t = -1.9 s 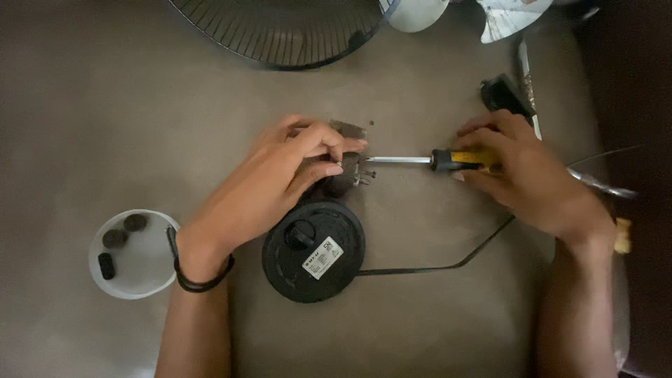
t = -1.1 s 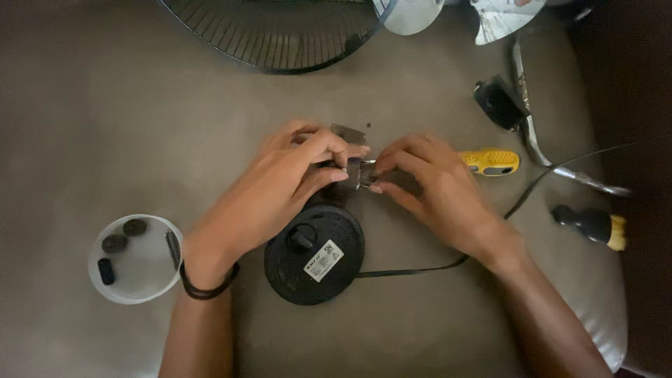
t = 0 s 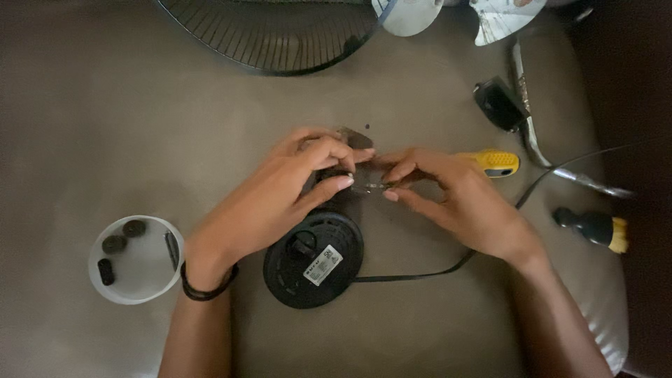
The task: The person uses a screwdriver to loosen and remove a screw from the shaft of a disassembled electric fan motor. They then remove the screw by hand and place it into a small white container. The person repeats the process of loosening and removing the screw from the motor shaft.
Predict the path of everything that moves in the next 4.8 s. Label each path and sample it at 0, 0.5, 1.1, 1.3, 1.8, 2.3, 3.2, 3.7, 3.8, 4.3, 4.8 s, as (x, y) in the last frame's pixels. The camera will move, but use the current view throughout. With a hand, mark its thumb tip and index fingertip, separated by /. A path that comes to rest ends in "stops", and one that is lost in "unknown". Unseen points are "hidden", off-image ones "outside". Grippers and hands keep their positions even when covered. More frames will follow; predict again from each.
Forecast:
small metal nut: (350, 175) (356, 178) (361, 178) (361, 177) (368, 182) (366, 182) (369, 182) (371, 185) (370, 187) (371, 190) (373, 193)
left hand: (348, 186)/(350, 170) (352, 185)/(357, 173) (357, 189)/(360, 168) (356, 186)/(359, 165) (361, 189)/(367, 166) (363, 191)/(367, 169) (363, 190)/(366, 169) (366, 196)/(367, 174) (366, 197)/(367, 177) (368, 198)/(369, 179) (367, 201)/(368, 183)
right hand: (392, 202)/(389, 180) (397, 200)/(393, 176) (401, 200)/(393, 180) (404, 196)/(397, 174) (402, 204)/(394, 180) (403, 203)/(395, 181) (404, 198)/(400, 179) (403, 193)/(402, 187) (406, 192)/(405, 186) (401, 202)/(398, 190) (407, 198)/(402, 181)

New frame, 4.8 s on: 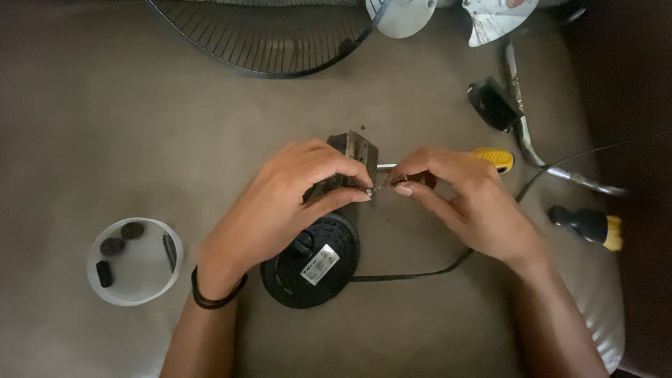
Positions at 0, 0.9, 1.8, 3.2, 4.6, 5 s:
right hand: (403, 195)/(399, 178) (408, 192)/(406, 161) (411, 193)/(406, 175) (404, 204)/(404, 169) (405, 199)/(409, 170) (405, 200)/(406, 175)

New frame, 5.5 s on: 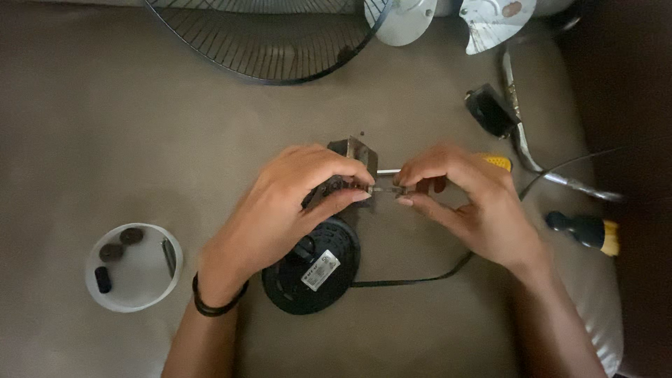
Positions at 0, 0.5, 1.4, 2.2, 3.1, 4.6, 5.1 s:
right hand: (405, 205)/(404, 174) (403, 202)/(401, 184) (400, 202)/(395, 188) (406, 201)/(406, 175) (405, 207)/(405, 174) (404, 206)/(408, 181) (402, 207)/(406, 180)

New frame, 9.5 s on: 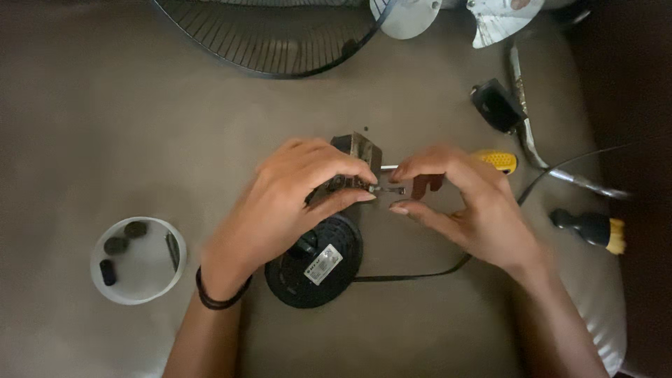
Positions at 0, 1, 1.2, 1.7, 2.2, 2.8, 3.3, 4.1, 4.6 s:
dark metal fan motor: (355, 159) (355, 159) (355, 159) (355, 159) (355, 159) (355, 159) (355, 159) (340, 179) (335, 159)
long metal screw: (388, 190) (373, 169) (360, 179) (313, 191) (317, 193) (235, 236) (135, 287) stops
small metal nut: (373, 189) (366, 175) (356, 189) (311, 201) (317, 202) (236, 246) (138, 299) stops
left hand: (366, 200)/(364, 180) (367, 183)/(358, 164) (351, 200)/(342, 180) (306, 213)/(302, 189) (306, 203)/(309, 189) (318, 184)/(316, 173) (345, 188)/(342, 160) (350, 219)/(342, 129) (341, 168)/(320, 108)
right hand: (400, 213)/(403, 176) (388, 168)/(388, 150) (370, 178)/(370, 160) (318, 187)/(322, 175) (328, 185)/(330, 171) (336, 186)/(332, 172) (391, 196)/(386, 183) (369, 200)/(369, 146) (368, 182)/(372, 166)

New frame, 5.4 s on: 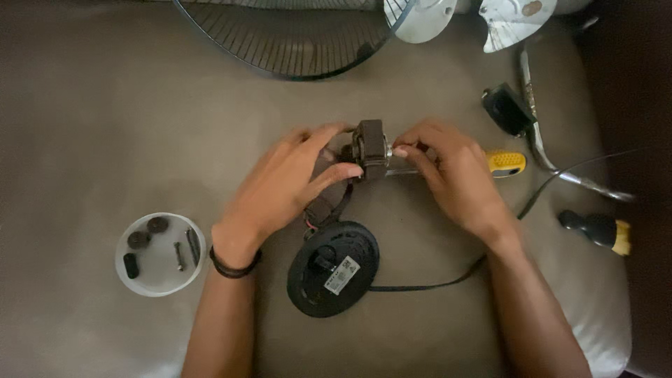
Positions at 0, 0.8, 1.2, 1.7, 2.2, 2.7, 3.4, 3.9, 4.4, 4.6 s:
yellow and black screwdriver: (494, 165) (457, 169) (468, 161) (475, 154) (475, 158) (470, 158) (471, 157) (465, 154) (470, 147) (465, 145)
dark metal fan motor: (370, 149) (367, 150) (369, 144) (368, 147) (367, 147) (361, 141) (363, 142) (356, 138) stops
left hand: (360, 170)/(345, 126) (355, 185)/(345, 159) (351, 174)/(340, 157) (348, 171)/(336, 150) (348, 169)/(335, 147) (340, 159)/(336, 140) (339, 158)/(336, 142) (334, 150)/(333, 138) (334, 147)/(328, 132) (332, 145)/(327, 133)
right hand: (401, 151)/(402, 143) (464, 188)/(472, 162) (476, 178)/(480, 154) (481, 172)/(485, 142) (481, 176)/(486, 146) (483, 175)/(491, 146) (486, 167)/(495, 144) (484, 167)/(490, 129) (529, 121)/(504, 113) (512, 125)/(501, 116)

